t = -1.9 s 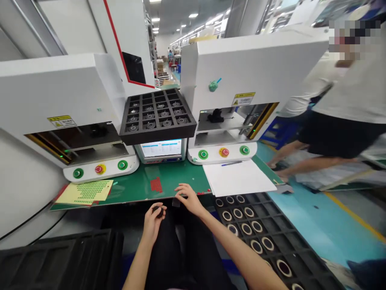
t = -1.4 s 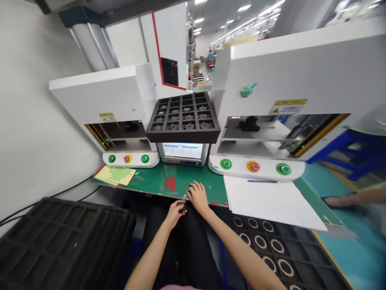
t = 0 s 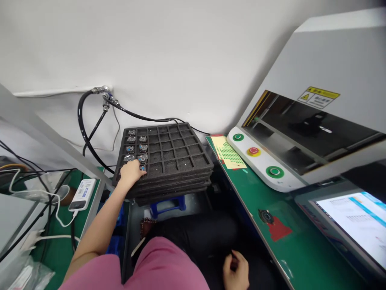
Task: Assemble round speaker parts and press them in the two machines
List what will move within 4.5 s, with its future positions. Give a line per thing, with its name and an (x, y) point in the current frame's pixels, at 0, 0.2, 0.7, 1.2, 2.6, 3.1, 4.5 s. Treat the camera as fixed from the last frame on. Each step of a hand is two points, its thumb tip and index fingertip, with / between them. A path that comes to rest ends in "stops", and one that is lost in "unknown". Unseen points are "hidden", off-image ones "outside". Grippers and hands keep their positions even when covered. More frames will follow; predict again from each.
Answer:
round black and gold speaker part: (142, 168) (145, 164) (279, 245) (296, 252) outside outside outside
left hand: (144, 172)/(142, 168) (153, 168)/(148, 168) (283, 238)/(273, 244) (287, 244)/(297, 253) outside outside outside
right hand: (229, 254)/(232, 252) (231, 248)/(232, 247) (275, 241)/(271, 235) (328, 285)/(316, 285) outside outside outside

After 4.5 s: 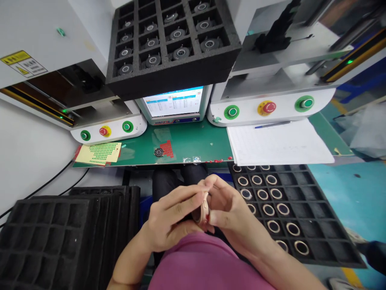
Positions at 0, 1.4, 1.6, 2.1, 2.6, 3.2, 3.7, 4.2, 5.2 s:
round black and gold speaker part: (159, 151) (159, 151) (159, 151) (159, 151) (159, 151) (158, 152) (190, 182) (185, 194) (177, 205)
round black and gold speaker part: (202, 209) (238, 196) (226, 200) (207, 184) (140, 153) stops
left hand: (199, 229)/(206, 196) (205, 195)/(211, 195) (208, 199)/(215, 200) (198, 184)/(200, 188) (144, 149)/(141, 149) (160, 155)/(157, 150) (193, 191)/(178, 184) (180, 184)/(201, 192) (165, 218)/(195, 196)
right hand: (207, 220)/(207, 193) (203, 188)/(195, 181) (210, 191)/(199, 180) (216, 178)/(206, 174) (207, 177)/(215, 172) (206, 179)/(209, 177) (188, 184)/(188, 184) (199, 192)/(195, 185) (206, 186)/(221, 174)

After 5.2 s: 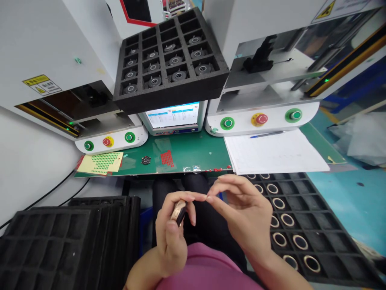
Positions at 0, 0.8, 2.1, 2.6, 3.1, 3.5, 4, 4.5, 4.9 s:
round black and gold speaker part: (179, 213) (186, 208) (191, 209) (191, 212) (194, 208) (197, 210) (206, 212) stops
left hand: (168, 222)/(195, 202) (176, 197)/(193, 207) (185, 195)/(197, 217) (187, 186)/(201, 215) (195, 205)/(201, 210) (205, 209)/(211, 210) (211, 215)/(214, 210) (206, 208)/(213, 201) (206, 199)/(210, 211)
right hand: (206, 193)/(218, 181) (190, 215)/(209, 209) (184, 221)/(201, 199) (191, 212)/(183, 208) (197, 208)/(191, 199) (199, 205)/(195, 198) (207, 203)/(204, 204) (204, 198)/(201, 199) (208, 214)/(206, 191)

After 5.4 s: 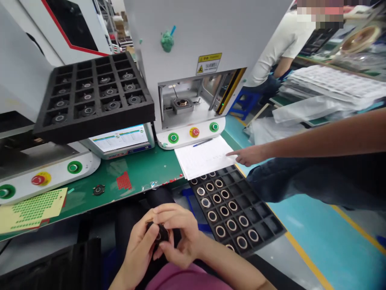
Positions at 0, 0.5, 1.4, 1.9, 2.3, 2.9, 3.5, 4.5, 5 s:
round black and gold speaker part: (158, 232) (162, 217) (140, 212) (136, 226) (126, 219) (151, 174) (146, 169) (150, 171) (150, 171)
round black and gold speaker part: (99, 190) (99, 190) (99, 190) (99, 190) (99, 190) (101, 194) (97, 192) (131, 177) (131, 177)
round black and gold speaker part: hidden hidden hidden (36, 144) (36, 144) (36, 144) (36, 144) (36, 144) (24, 157)
left hand: (158, 221)/(168, 219) (164, 202)/(168, 218) (139, 197)/(143, 213) (122, 214)/(133, 231) (114, 206)/(125, 226) (102, 196)/(101, 191) (101, 192)/(98, 190) (33, 142)/(27, 143) unknown
right hand: (162, 243)/(163, 227) (191, 193)/(175, 185) (154, 185)/(153, 173) (124, 242)/(117, 215) (112, 234)/(107, 211) (148, 178)/(145, 172) (142, 174)/(143, 169) (180, 119)/(182, 122) unknown

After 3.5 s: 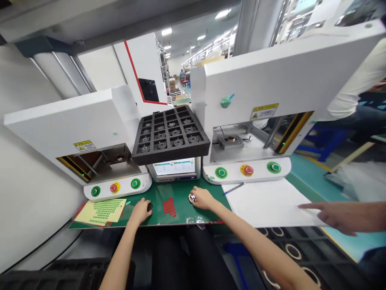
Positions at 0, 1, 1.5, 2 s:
round black and gold speaker part: (149, 207) (178, 201) stops
round black and gold speaker part: (119, 159) (119, 159) (114, 166) (108, 176)
round black and gold speaker part: (230, 139) (230, 139) (235, 145) (239, 151)
left hand: (153, 208)/(151, 206) (125, 158)/(122, 159) unknown
right hand: (190, 201)/(190, 196) (232, 153)/(235, 156) unknown

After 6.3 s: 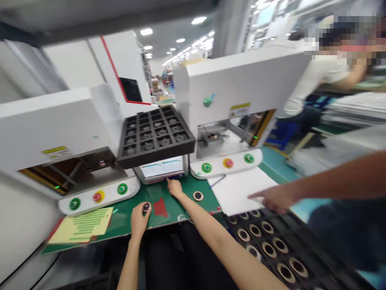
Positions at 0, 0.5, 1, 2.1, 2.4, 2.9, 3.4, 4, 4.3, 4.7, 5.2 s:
round black and gold speaker part: (146, 208) (148, 204) (149, 203) (149, 216) (167, 227) (176, 242) (179, 256) (150, 229) (155, 234) (162, 236) (168, 234)
strip of clear tape: hidden hidden hidden hidden hidden (185, 215) (185, 215) (185, 215) (183, 218) (181, 218) (167, 230)
left hand: (149, 209)/(149, 205) (152, 202)/(148, 199) (152, 202)/(148, 199) (148, 210)/(152, 211) (171, 226)/(170, 221) (177, 244)/(180, 237) (178, 258)/(183, 249) (151, 229)/(150, 224) (158, 228)/(156, 232) (164, 229)/(165, 231) (170, 225)/(170, 230)
right hand: (163, 187)/(165, 184) (167, 183)/(169, 182) (167, 184)/(169, 183) (161, 194)/(163, 197) (175, 223)/(174, 223) (183, 238)/(188, 243) (187, 252)/(187, 253) (187, 221)/(181, 211) (181, 217)/(176, 211) (184, 216)/(175, 210) (186, 229)/(190, 207)

